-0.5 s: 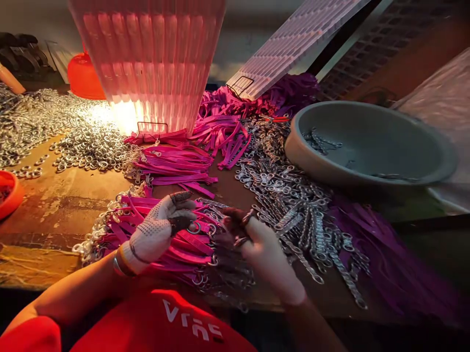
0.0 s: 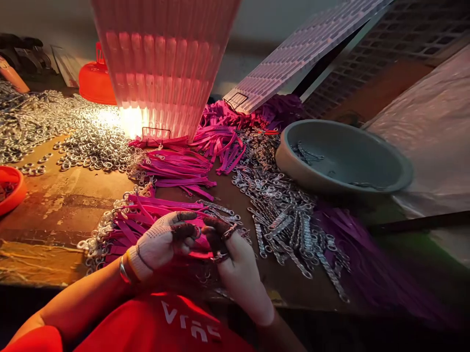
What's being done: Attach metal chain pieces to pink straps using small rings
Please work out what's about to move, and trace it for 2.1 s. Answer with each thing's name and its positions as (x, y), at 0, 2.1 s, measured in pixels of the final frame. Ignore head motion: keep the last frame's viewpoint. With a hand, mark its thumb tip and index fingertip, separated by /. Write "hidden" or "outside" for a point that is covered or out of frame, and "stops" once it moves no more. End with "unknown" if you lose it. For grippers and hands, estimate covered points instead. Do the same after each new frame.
left hand: (199, 229)/(201, 219) (197, 238)/(200, 243)
right hand: (212, 239)/(200, 221) (224, 250)/(212, 244)

